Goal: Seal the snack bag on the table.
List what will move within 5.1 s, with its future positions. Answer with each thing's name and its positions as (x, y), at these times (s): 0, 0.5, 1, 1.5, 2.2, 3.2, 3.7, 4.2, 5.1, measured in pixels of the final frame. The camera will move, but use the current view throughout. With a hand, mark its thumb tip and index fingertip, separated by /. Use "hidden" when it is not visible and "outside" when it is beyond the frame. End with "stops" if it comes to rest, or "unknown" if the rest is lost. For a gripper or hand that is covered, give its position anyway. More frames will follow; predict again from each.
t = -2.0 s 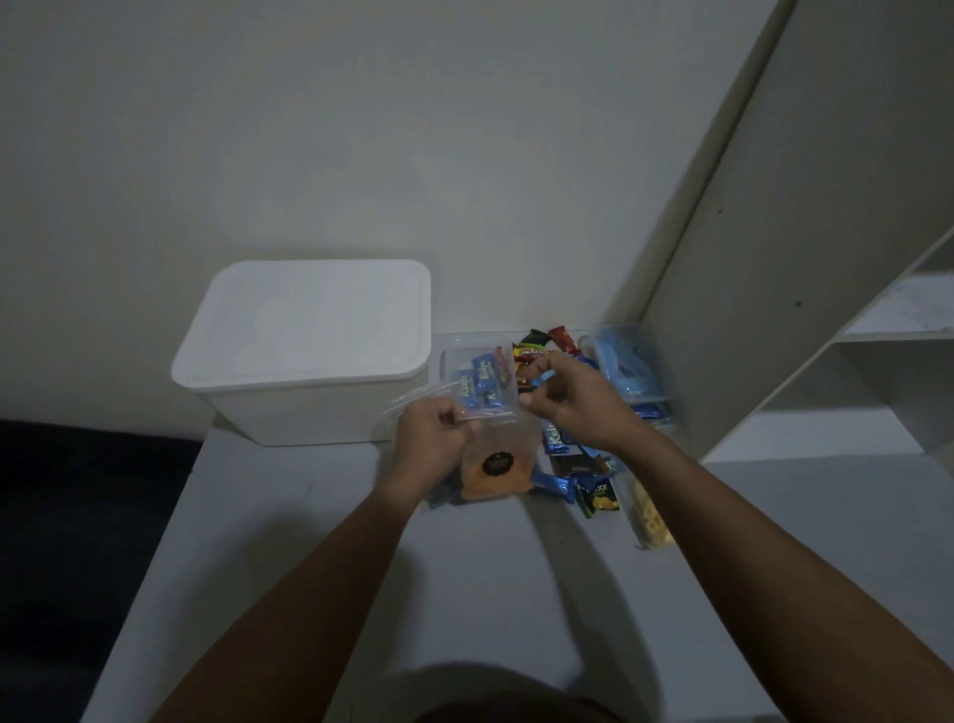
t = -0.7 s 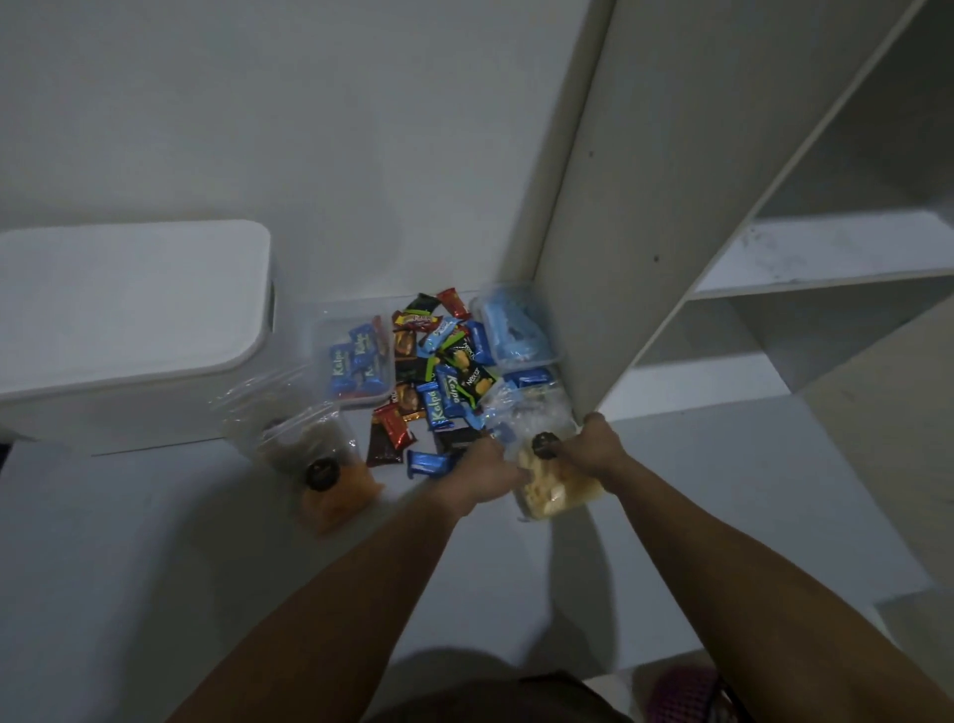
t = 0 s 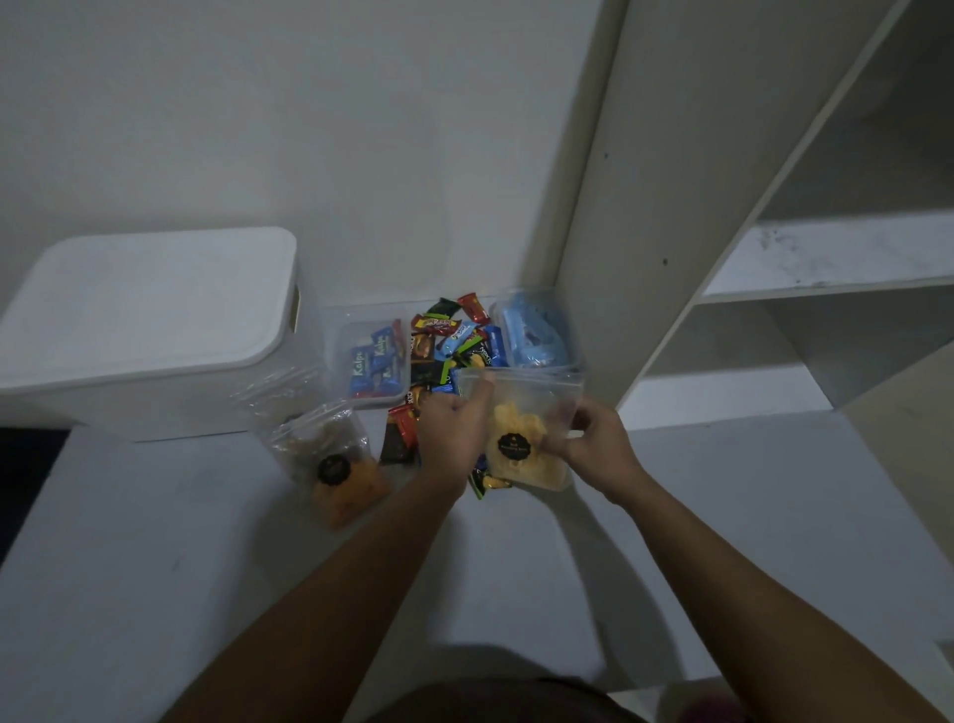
zip bag of yellow snacks: (522, 432) (526, 442) (527, 457) (552, 416) (594, 427) (565, 430) (551, 430) (525, 452) (445, 464)
left hand: (488, 373)/(479, 409) (494, 398)/(501, 411) (506, 417)/(512, 420) (506, 384)/(488, 346) (531, 356)/(527, 346) (534, 343)/(532, 337) (523, 340)/(523, 331) (515, 337)/(513, 338) (455, 318)/(456, 313)
right hand: (535, 442)/(545, 419) (526, 450)/(539, 423) (546, 401)/(546, 412) (578, 364)/(573, 372) (574, 354)/(577, 333) (559, 341)/(572, 293) (564, 346)/(566, 304) (530, 353)/(551, 299) (555, 354)/(566, 284)

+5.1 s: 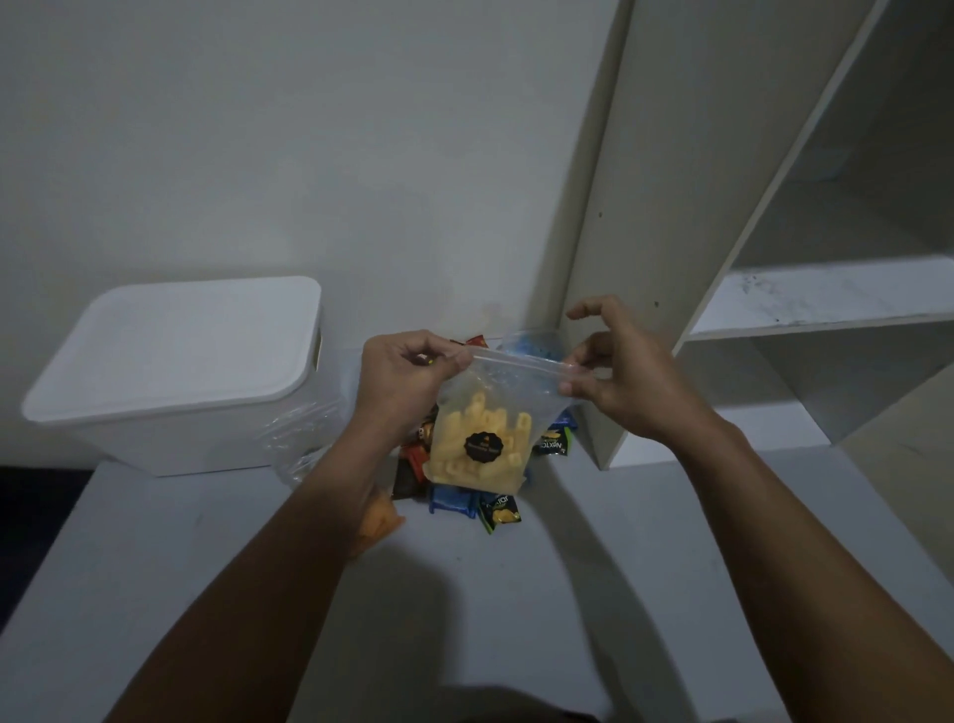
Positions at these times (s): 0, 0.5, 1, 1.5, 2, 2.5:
zip bag of yellow snacks: (489, 425) (488, 410) (484, 425) (462, 456) (384, 511) (353, 513)
left hand: (469, 353)/(470, 349) (482, 353)/(468, 403) (477, 389)/(486, 395) (418, 424)/(398, 393) (360, 508)/(358, 506) (295, 447)/(295, 429)
right hand: (560, 385)/(567, 322) (547, 383)/(562, 360) (519, 390)/(523, 355) (500, 388)/(499, 360) (412, 470)/(409, 458) (372, 443)/(368, 419)

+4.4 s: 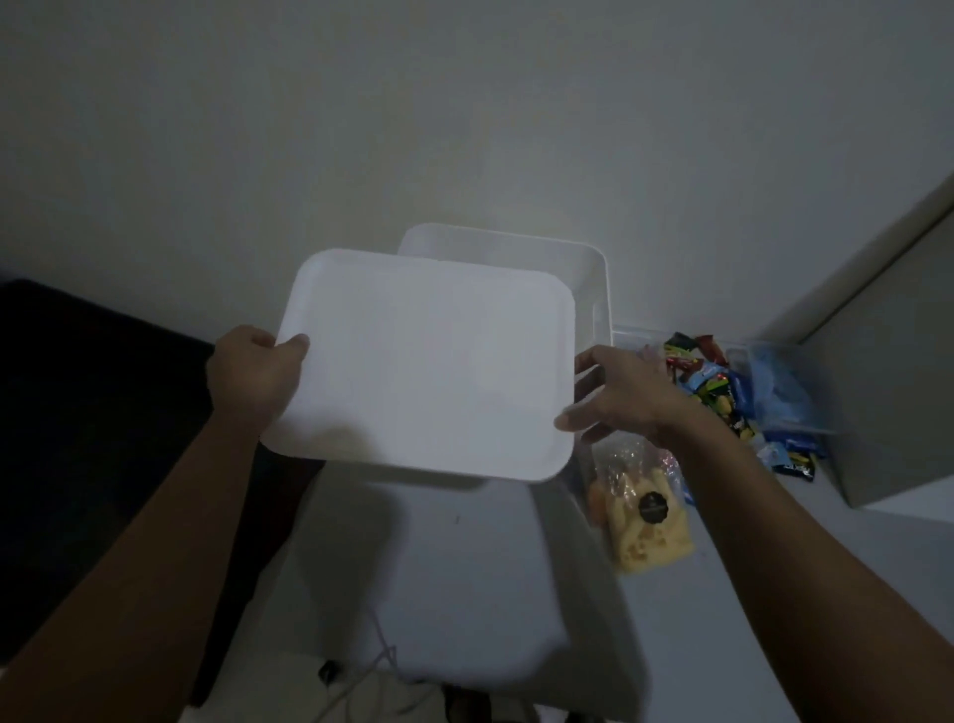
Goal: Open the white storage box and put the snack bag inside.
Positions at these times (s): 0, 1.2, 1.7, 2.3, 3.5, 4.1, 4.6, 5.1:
zip bag of orange snacks: (598, 498) (598, 498) (598, 498) (604, 500) (534, 292) (534, 326) (543, 318) (543, 318)
zip bag of yellow snacks: (645, 502) (645, 502) (641, 497) (652, 531) (579, 272) (568, 323) (565, 311) (565, 311)
zip bag of dark snacks: (596, 417) (596, 417) (596, 417) (596, 417) (596, 417) (596, 417) (596, 417) (612, 440)
white storage box lid: (426, 364) (431, 526) (445, 525) stops
left hand: (300, 334)/(283, 351) (370, 528)/(341, 518) (561, 451)/(574, 435) (606, 447)/(599, 435) (550, 246)/(546, 254) (549, 292)/(551, 299) (560, 278)/(551, 292) (563, 406)/(560, 390)
right hand: (562, 426)/(568, 382) (548, 559)/(554, 546) (660, 455)/(650, 413) (680, 458)/(674, 457) (633, 217)/(628, 214) (593, 271)/(603, 274) (643, 317)/(633, 317) (631, 399)/(626, 393)

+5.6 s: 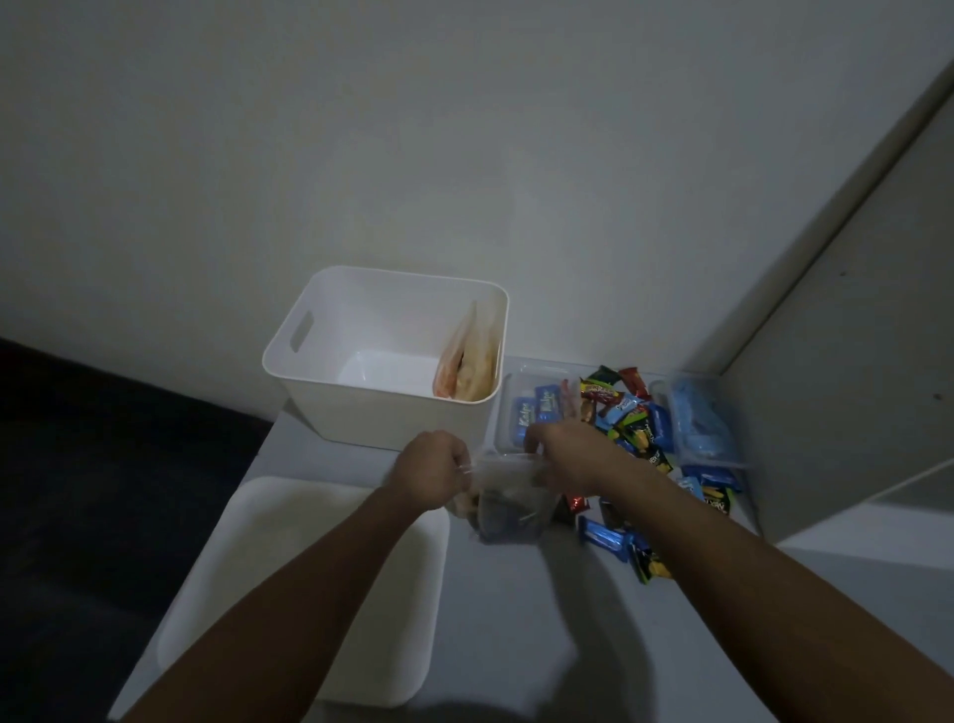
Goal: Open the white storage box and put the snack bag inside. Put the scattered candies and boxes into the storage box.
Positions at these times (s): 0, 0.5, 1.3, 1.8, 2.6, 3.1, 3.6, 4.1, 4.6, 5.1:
zip bag of dark snacks: (511, 499) (547, 390) (453, 374) (460, 378) (479, 376) (474, 377) stops
zip bag of tan snacks: (464, 499) (441, 414) (421, 389) (430, 398) (449, 396) (443, 399) stops
clear container of light blue packets: (704, 419) (704, 419) (704, 419) (704, 419) (704, 419) (704, 419) (696, 418) (689, 417) (621, 376) (548, 404)
clear container of dark blue wafer packets: (537, 408) (537, 408) (537, 408) (537, 408) (537, 408) (537, 408) (537, 408) (537, 408) (537, 408) (546, 426)
left hand: (470, 482)/(467, 480) (420, 339)/(413, 355) (418, 371)/(412, 378) (428, 371)/(432, 382) (465, 359)/(474, 371) (543, 287)/(539, 271) (660, 429)/(661, 431) (687, 445)/(672, 422) (596, 396)/(584, 372) (538, 430)/(517, 419)
right hand: (537, 473)/(525, 445) (580, 325)/(566, 332) (461, 354)/(466, 354) (463, 367)/(473, 379) (492, 343)/(507, 322) (625, 389)/(630, 395) (709, 455)/(726, 447) (717, 453)/(731, 448) (673, 403)/(672, 380) (585, 435)/(585, 415)

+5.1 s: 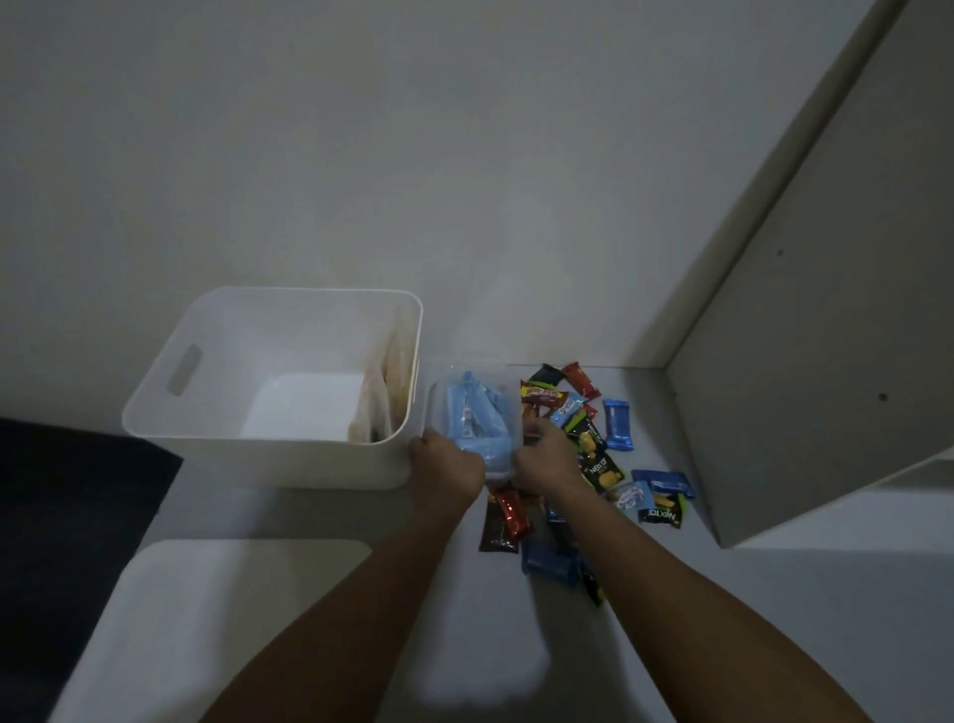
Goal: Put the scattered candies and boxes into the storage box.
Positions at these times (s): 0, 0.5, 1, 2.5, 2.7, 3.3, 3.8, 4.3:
clear container of light blue packets: (480, 419) (486, 414) (501, 317) (270, 394) (270, 397) (259, 392) stops
clear container of dark blue wafer packets: (479, 451) (487, 469) (505, 385) hidden hidden hidden (297, 402) (297, 402)
handful of red and blue candies: hidden hidden hidden hidden hidden hidden (496, 533) (531, 539)
handful of light blue and dark candies: hidden hidden hidden hidden hidden hidden (587, 516) (625, 520)
left hand: (464, 457)/(442, 445) (461, 431)/(455, 421) (472, 341)/(469, 331) (227, 387)/(225, 381) (172, 342)/(174, 321) (186, 356)/(171, 327) (401, 355)/(401, 323) (572, 589)/(546, 476)
right hand: (516, 456)/(517, 431) (522, 437)/(511, 419) (554, 344)/(543, 340) (289, 421)/(299, 412) (291, 408)/(297, 404) (273, 390)/(298, 385) (479, 362)/(482, 362) (606, 553)/(627, 463)

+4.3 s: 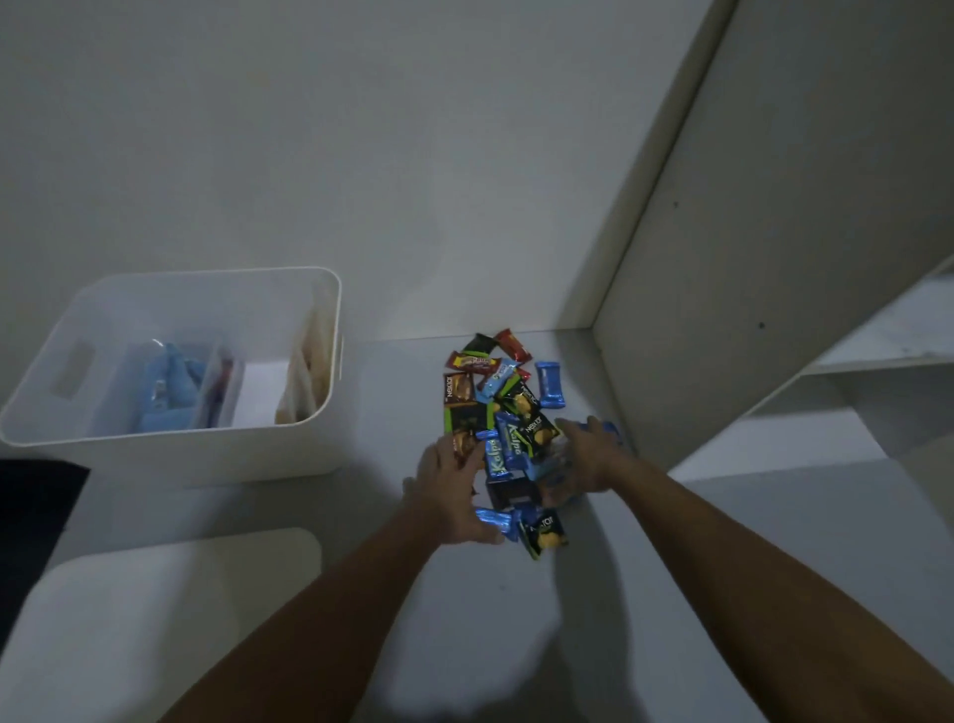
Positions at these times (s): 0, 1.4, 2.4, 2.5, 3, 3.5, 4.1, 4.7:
handful of red and blue candies: (471, 499) (445, 429) (259, 392) (260, 393) (265, 400) (265, 400) (265, 400) hidden
handful of light blue and dark candies: (559, 470) (503, 378) hidden hidden (259, 371) (259, 371) (259, 371) hidden
handful of blue and brown candies: hidden (466, 504) (466, 504) (466, 504) (473, 500) (481, 468) (486, 487) (224, 330)
handful of black and green candies: (543, 532) (543, 532) (543, 532) (543, 532) (543, 532) (548, 463) (554, 445) (296, 282)
left hand: (513, 540)/(483, 439) (438, 433)/(437, 421) (238, 360)/(215, 347) (273, 342)/(255, 318) (498, 562)/(479, 459) (516, 498)/(505, 451) (498, 496)/(481, 486) (248, 319)/(227, 336)
right hand: (544, 503)/(560, 419) (498, 396)/(501, 375) (304, 318)/(308, 298) (354, 314)/(355, 298) (523, 515)/(542, 419) (530, 493)/(532, 424) (543, 467)/(544, 453) (297, 320)/(299, 300)

